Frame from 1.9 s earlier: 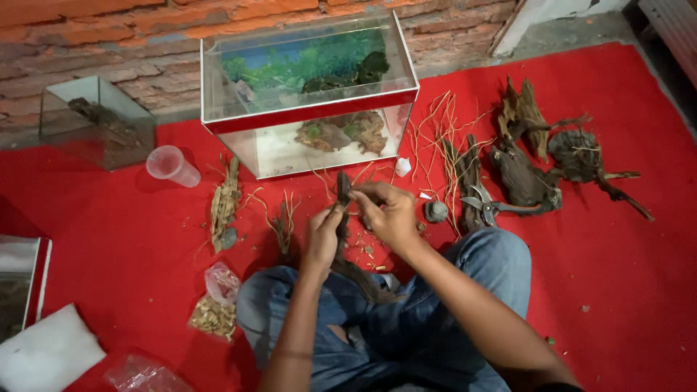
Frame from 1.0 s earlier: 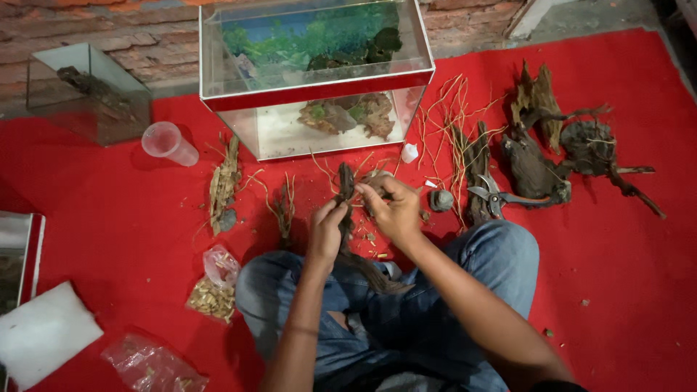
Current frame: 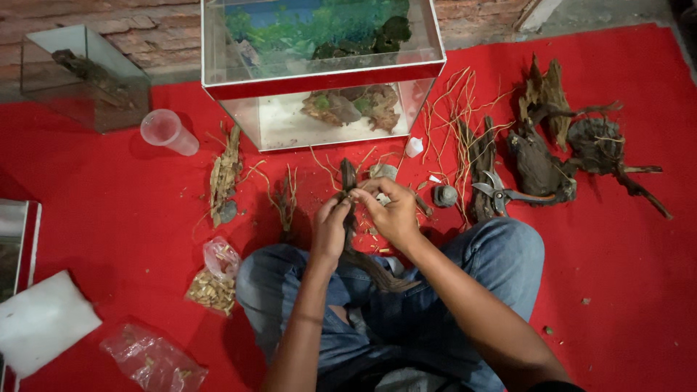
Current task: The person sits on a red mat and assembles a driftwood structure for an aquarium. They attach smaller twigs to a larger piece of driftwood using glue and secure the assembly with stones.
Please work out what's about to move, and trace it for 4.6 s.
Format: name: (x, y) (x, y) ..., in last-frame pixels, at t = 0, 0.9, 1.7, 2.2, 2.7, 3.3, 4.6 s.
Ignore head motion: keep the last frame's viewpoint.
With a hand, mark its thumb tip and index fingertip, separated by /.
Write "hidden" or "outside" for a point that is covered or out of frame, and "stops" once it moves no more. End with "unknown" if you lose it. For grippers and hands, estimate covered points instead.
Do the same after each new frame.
long curved dark driftwood branch: (348, 240) (353, 238) (353, 237) (353, 236) (355, 234) (356, 234) (360, 219)
thin straight tan twig: hidden (378, 184) (375, 181) (377, 179) (378, 179) (380, 182) (412, 208)
left hand: (348, 202)/(354, 205) (352, 200)/(358, 202) (348, 201)/(356, 204) (354, 199)/(362, 200) (355, 199)/(362, 201) (353, 197)/(357, 200) (364, 208)/(357, 179)
right hand: (353, 191)/(358, 191) (361, 191)/(366, 194) (358, 190)/(358, 186) (360, 189)/(358, 186) (363, 187)/(361, 189) (361, 190)/(360, 192) (373, 210)/(376, 198)

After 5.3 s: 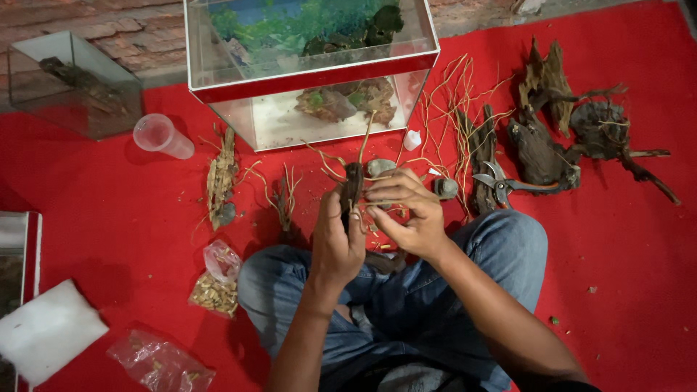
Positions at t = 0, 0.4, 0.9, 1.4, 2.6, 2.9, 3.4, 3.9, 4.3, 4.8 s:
long curved dark driftwood branch: (351, 220) (347, 245) (336, 266) (335, 272) (337, 256) (336, 252) (335, 251) (348, 249) (356, 251) (356, 247)
thin straight tan twig: (383, 204) (366, 198) (286, 190) (274, 198) (291, 175) (287, 171) (294, 169) (315, 147) (328, 143) (332, 144)
small white glue bottle: (412, 139) (412, 139) (412, 139) (412, 139) (413, 139) (413, 139) (423, 127) (409, 166) (398, 173) (400, 169)
left hand: (352, 212)/(346, 181) (339, 200)/(353, 203) (330, 219)/(358, 196) (326, 228)/(358, 203) (324, 214)/(348, 194) (323, 211)/(347, 193) (326, 209)/(349, 191) (341, 195)/(367, 188) (352, 198)/(366, 202) (354, 195)/(365, 198)
right hand: (366, 208)/(367, 199) (381, 218)/(379, 198) (450, 204)/(436, 186) (445, 200)/(433, 186) (402, 145)/(422, 133) (403, 144)/(420, 136) (419, 127)/(425, 125) (406, 176)/(412, 147) (398, 176)/(394, 155) (403, 173)/(399, 153)

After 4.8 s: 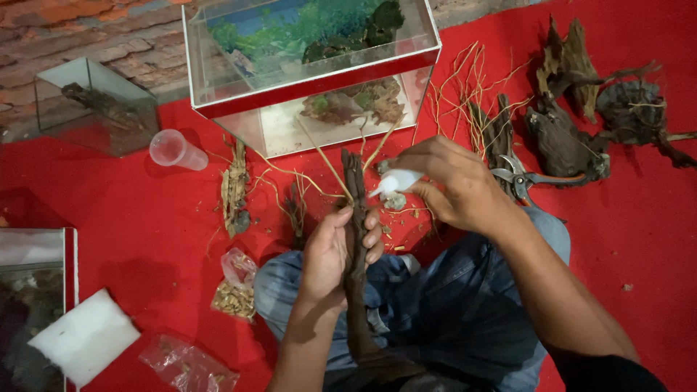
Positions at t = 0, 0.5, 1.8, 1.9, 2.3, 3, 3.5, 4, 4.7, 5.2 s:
thin straight tan twig: (325, 159) (338, 176) (322, 165) (323, 162) (348, 161) (365, 170) stops
small white glue bottle: (397, 181) (465, 136) (418, 168) (417, 167) hidden hidden hidden hidden hidden hidden
left hand: (350, 210)/(362, 212) (352, 214)/(360, 216) (344, 216)/(345, 216) (345, 214)/(348, 214) (352, 212)/(352, 199) (348, 218)/(349, 202) (349, 217)/(347, 202) (349, 214)/(347, 200) (352, 217)/(348, 202) (349, 211)/(355, 205)
right hand: (398, 188)/(392, 167) (445, 154)/(450, 123) (411, 168)/(421, 156) (413, 167)/(432, 151) (376, 177)/(376, 176) (353, 199)/(355, 194) (347, 201)/(353, 198) (345, 202)/(348, 200) (347, 204)/(354, 202) (351, 198)/(357, 197)

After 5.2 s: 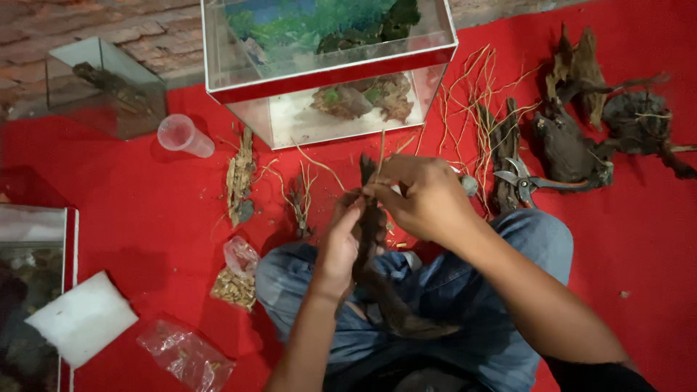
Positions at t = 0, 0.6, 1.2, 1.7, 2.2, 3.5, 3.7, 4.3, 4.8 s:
long curved dark driftwood branch: (365, 261) (362, 255) (361, 254) (359, 251) (360, 254) (355, 255) (356, 256) (354, 257) (350, 256)
thin straight tan twig: (380, 161) (363, 163) (358, 163) (363, 161) (368, 160) (365, 160) (360, 161) (357, 160) (354, 164)
left hand: (361, 201)/(366, 195) (364, 205)/(376, 200) (367, 189)/(380, 210) (361, 191)/(374, 201) (360, 199)/(365, 196) stops

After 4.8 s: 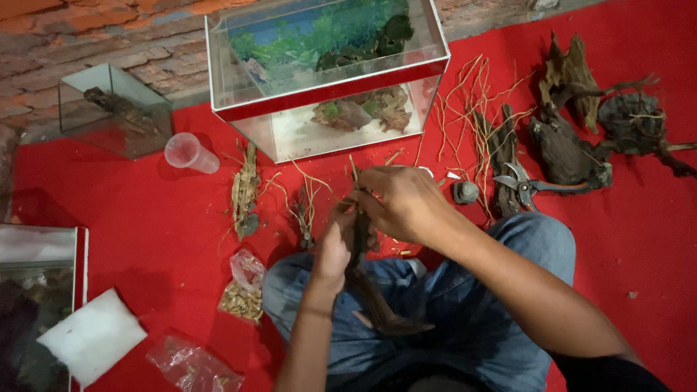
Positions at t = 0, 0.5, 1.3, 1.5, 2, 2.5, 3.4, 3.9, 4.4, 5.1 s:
long curved dark driftwood branch: (355, 264) (353, 263) (351, 264) (351, 264) (349, 264) (343, 267) (336, 283) (331, 284) (333, 270) (343, 266)
thin straight tan twig: (355, 174) (357, 175) (352, 174) (348, 172) (347, 170) (339, 178) (289, 251) (272, 248) (286, 193) (329, 176)
small white glue bottle: (426, 172) (426, 172) (426, 172) (426, 172) (426, 172) (426, 172) (426, 172) (426, 172) (426, 173) (436, 150)
left hand: (355, 207)/(364, 206) (348, 208)/(366, 206) (355, 206)/(361, 215) (356, 205)/(364, 212) (352, 203)/(360, 208) (344, 206)/(351, 212) (338, 247)/(359, 240) (333, 250)/(342, 269) (325, 223)/(357, 232) (341, 207)/(359, 229)
right hand: (356, 198)/(364, 195) (357, 198)/(369, 197) (352, 200)/(362, 197) (350, 200)/(356, 192) (344, 199)/(351, 189) (353, 189)/(355, 172) (495, 126)/(487, 143) (436, 139)/(445, 133) (419, 181)/(433, 157) (431, 157)/(437, 149)

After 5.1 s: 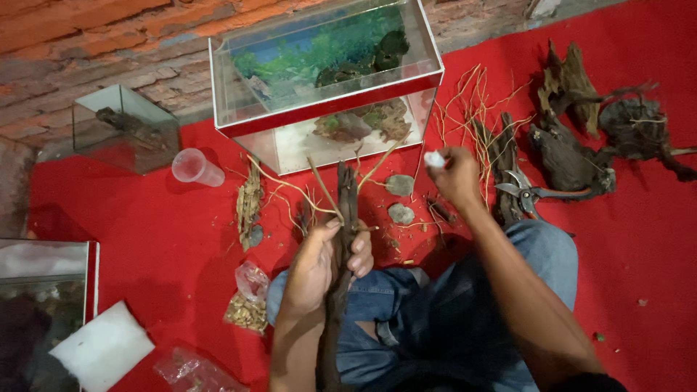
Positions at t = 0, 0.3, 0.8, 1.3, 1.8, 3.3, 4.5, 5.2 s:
long curved dark driftwood branch: (340, 278) (343, 279) (346, 278) (356, 272) (357, 271) (359, 268) (357, 265) (360, 270)
thin straight tan twig: (325, 191) (329, 179) (334, 162) (350, 156) (352, 155) (356, 156) stops
small white glue bottle: (435, 160) (439, 172) (392, 194) (389, 196) (388, 196) (388, 197) (406, 186) (399, 195)
left hand: (337, 221)/(355, 241) (344, 214)/(361, 234) (344, 208)/(362, 226) (355, 201)/(372, 221) stops
right hand: (430, 166)/(436, 159) (432, 187)/(434, 158) (402, 203)/(398, 180) (398, 201)/(394, 180) (398, 202)/(393, 182) (399, 205)/(395, 185) (409, 201)/(405, 175) (403, 205)/(399, 182)

